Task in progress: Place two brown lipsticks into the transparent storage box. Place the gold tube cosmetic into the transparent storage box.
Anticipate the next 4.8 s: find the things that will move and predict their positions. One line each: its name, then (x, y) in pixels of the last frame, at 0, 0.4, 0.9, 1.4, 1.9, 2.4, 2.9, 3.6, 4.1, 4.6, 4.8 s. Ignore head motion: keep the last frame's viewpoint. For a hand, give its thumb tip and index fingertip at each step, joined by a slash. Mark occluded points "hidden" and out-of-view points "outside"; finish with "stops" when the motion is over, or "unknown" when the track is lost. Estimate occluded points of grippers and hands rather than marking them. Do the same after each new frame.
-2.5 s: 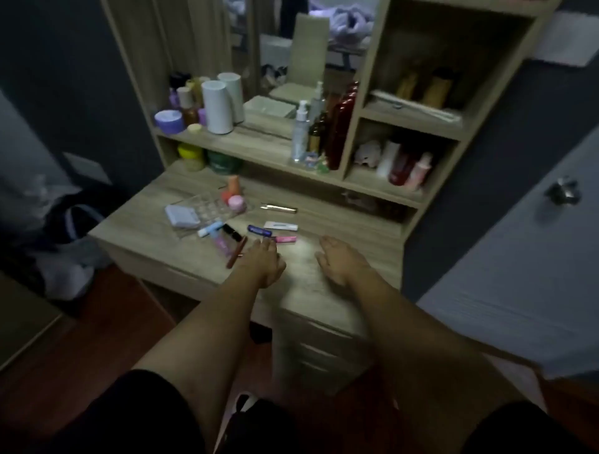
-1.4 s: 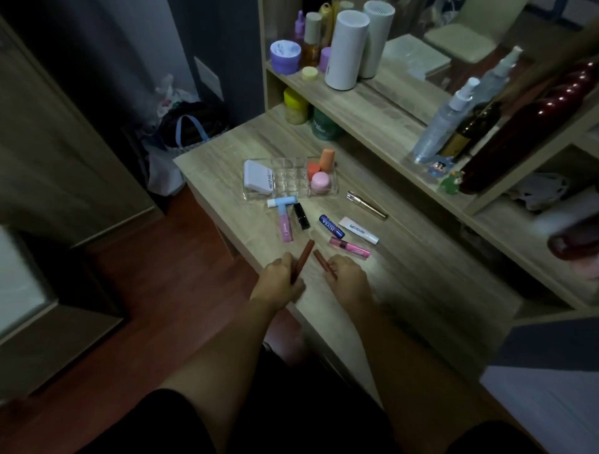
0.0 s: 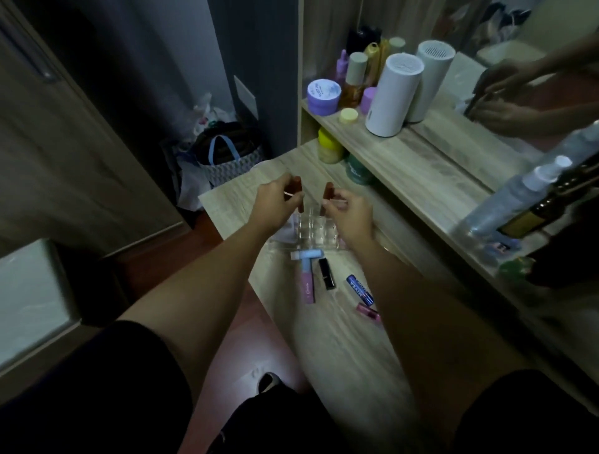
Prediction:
brown lipstick: (298, 192) (304, 203) stops
brown lipstick: (328, 196) (320, 203) stops
gold cosmetic tube: (402, 266) (402, 266) (402, 266) (402, 266) (402, 266) (394, 260) (390, 256) (370, 222) (338, 204) (333, 205) (333, 205)
pink tube with blue cap: (307, 281) (307, 281) (307, 281) (307, 281) (307, 281) (309, 271) (309, 277) (302, 239) (297, 212) (305, 218) (305, 218)
left hand: (300, 193)/(296, 187) (303, 207)/(301, 201) (304, 209)/(301, 197) (306, 241)/(296, 231) (349, 324)/(343, 315) (319, 287)/(316, 270) (317, 284)/(312, 281) (301, 231)/(298, 232) (307, 215)/(295, 214) (312, 221)/(297, 216) (311, 223)/(294, 216)
right hand: (323, 202)/(327, 193) (320, 211)/(321, 203) (320, 215)/(326, 201) (346, 237)/(351, 222) (389, 306)/(389, 291) (404, 284)/(400, 263) (396, 269)/(392, 254) (371, 219)/(374, 207) (342, 208)/(346, 197) (331, 211)/(339, 196) (338, 214)/(346, 197)

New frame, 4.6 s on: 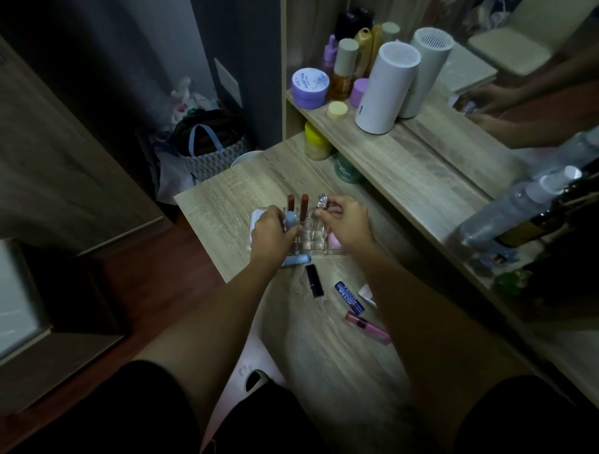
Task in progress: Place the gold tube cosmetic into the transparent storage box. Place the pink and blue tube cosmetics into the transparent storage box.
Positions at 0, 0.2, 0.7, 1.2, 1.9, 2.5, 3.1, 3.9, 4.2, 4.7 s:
pink lip gloss: (368, 327) (368, 327) (368, 327) (366, 319) (305, 237) (300, 227) (305, 224) stops
white squeeze tube: (368, 294) (368, 294) (368, 294) (377, 294) (337, 225) (319, 226) stops
light blue lip balm: (296, 260) (296, 260) (296, 260) (296, 260) (296, 260) (296, 260) (296, 260) (293, 272) (293, 276) (288, 237)
dark blue Nivea lip balm: (349, 298) (349, 298) (349, 298) (349, 298) (349, 298) (349, 298) (349, 298) (339, 281) (327, 251) (308, 238)
left hand: (298, 226)/(282, 220) (297, 228)/(279, 221) (330, 287)/(326, 286) (349, 319)/(345, 309) (305, 233)/(306, 222) (306, 221)/(306, 208) (306, 226)/(304, 213) (289, 273)/(283, 263) (297, 275)/(287, 262) (290, 242)/(287, 234)
right hand: (319, 214)/(327, 198) (326, 218)/(335, 199) (378, 269)/(377, 258) (383, 309)/(383, 295) (343, 231)/(342, 222) (325, 231)/(325, 221) (340, 236)/(343, 221) (341, 284)/(341, 269) (323, 260)/(330, 247) (307, 248)/(312, 236)

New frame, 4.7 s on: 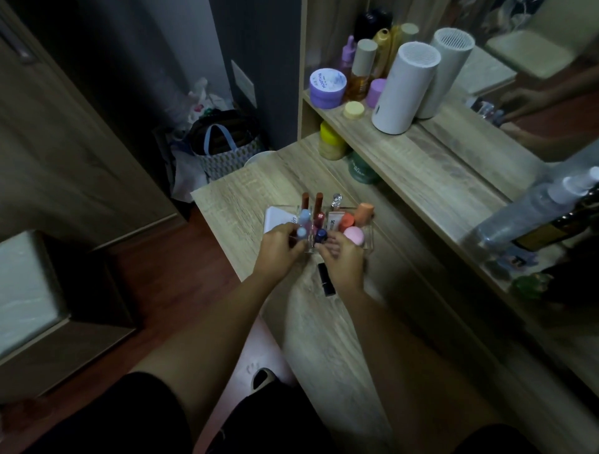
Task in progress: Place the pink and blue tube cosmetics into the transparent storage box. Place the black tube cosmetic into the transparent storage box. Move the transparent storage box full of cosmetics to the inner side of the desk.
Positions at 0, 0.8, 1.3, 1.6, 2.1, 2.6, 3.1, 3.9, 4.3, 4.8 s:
black lipstick tube: (326, 279) (330, 275) (337, 236) (334, 234) (333, 236) stops
transparent storage box: (318, 231) (318, 231) (318, 231) (318, 231) (318, 231) (318, 231) (318, 233) (346, 250) (399, 302) (449, 349)
left hand: (303, 240)/(301, 232) (300, 276)/(297, 269) (321, 300)/(319, 269) (320, 302)/(318, 271) (322, 301)/(319, 268) (280, 257)/(249, 235) (294, 253)/(271, 217) (318, 262)/(306, 219) (364, 304)/(363, 254) (403, 335)/(416, 291)
right hand: (320, 246)/(325, 234) (323, 274)/(327, 269) (338, 245)/(343, 227) (337, 243)/(343, 225) (337, 246)/(343, 227) (344, 265)/(374, 245) (340, 257)/(368, 217) (366, 282)/(407, 250) (410, 347)/(467, 327) (468, 396)/(490, 389)

